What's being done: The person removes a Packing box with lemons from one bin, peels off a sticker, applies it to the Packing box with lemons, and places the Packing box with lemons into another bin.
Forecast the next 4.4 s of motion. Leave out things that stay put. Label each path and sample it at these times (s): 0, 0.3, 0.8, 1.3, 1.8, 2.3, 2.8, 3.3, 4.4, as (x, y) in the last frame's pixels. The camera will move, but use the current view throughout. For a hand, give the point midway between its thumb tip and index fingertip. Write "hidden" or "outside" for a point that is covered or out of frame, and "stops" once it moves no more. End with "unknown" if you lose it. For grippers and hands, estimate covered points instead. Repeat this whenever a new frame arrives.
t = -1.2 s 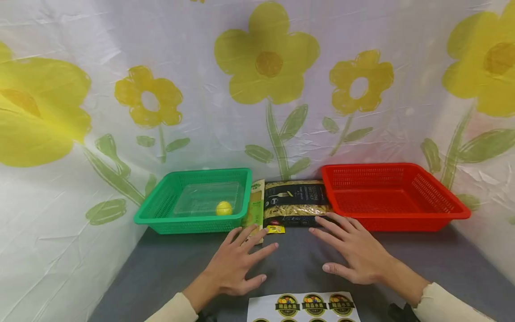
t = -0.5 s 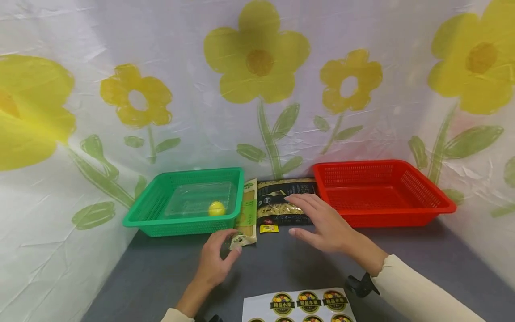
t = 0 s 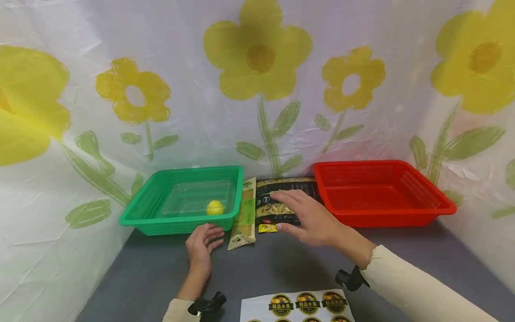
clear plastic box with lemon: (198, 199) (198, 199) (198, 199) (198, 199) (198, 199) (192, 199) (192, 199) (194, 197) (205, 182)
left hand: (208, 222) (198, 219) (191, 219) (192, 219) (183, 218) stops
right hand: (267, 210) (260, 211) (239, 201) (222, 188) (214, 186) (212, 189) (214, 188) (215, 182) (239, 169)

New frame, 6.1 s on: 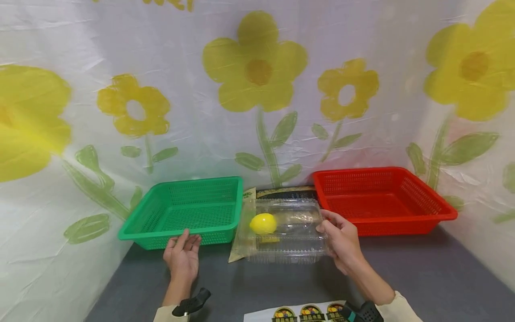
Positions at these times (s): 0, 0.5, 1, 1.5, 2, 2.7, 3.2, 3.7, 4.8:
clear plastic box with lemon: (283, 230) (290, 238) (292, 247) stops
left hand: (181, 232) (181, 232) (181, 231) (188, 232) (203, 234) (248, 293) (258, 321) (260, 318) (261, 314)
right hand: (312, 218) (320, 229) (322, 235) (321, 238) (328, 233) (286, 287) (276, 316) (277, 316) (281, 303)

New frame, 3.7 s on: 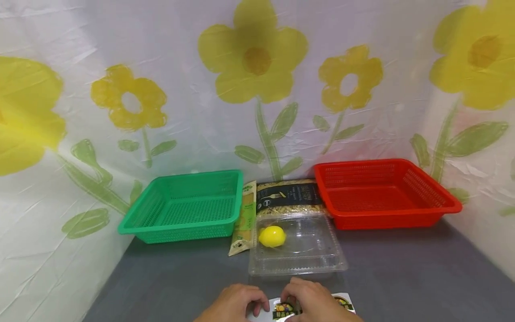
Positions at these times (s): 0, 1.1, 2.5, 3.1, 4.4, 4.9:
round black and gold sticker: (283, 312) (284, 303) (287, 255) (293, 240) (293, 234) (293, 234)
left hand: (260, 312) (261, 308) (273, 259) (281, 241) (279, 233) (279, 233)
right hand: (277, 310) (280, 298) (283, 249) (288, 235) (291, 229) (291, 229)

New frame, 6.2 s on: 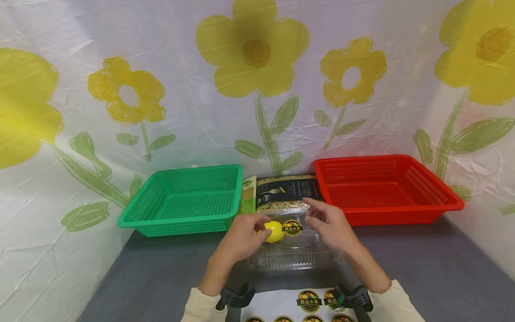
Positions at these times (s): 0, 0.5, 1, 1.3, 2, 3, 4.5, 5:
clear plastic box with lemon: (294, 240) (294, 240) (294, 240) (296, 241) (296, 242) (294, 209) (373, 172) (369, 188)
round black and gold sticker: (292, 228) (292, 228) (292, 228) (292, 230) (291, 230) (291, 197) (369, 161) (371, 182)
left hand: (265, 226) (249, 230) (252, 234) (251, 235) (251, 234) (246, 203) (333, 175) (337, 183)
right hand: (297, 208) (348, 182) (403, 185) (413, 202) (406, 207) stops

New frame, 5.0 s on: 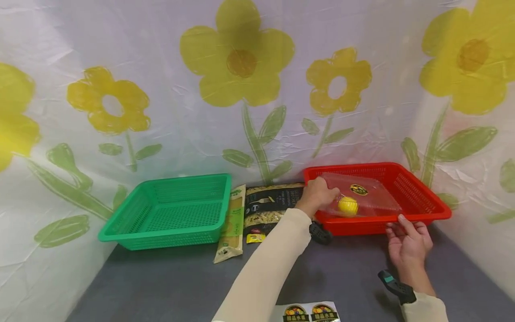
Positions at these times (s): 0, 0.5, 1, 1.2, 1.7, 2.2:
left hand: (326, 192) (327, 193) (319, 196) (315, 197) (294, 205) (260, 231)
right hand: (397, 213) (397, 213) (397, 213) (400, 214) (415, 215) (396, 198)

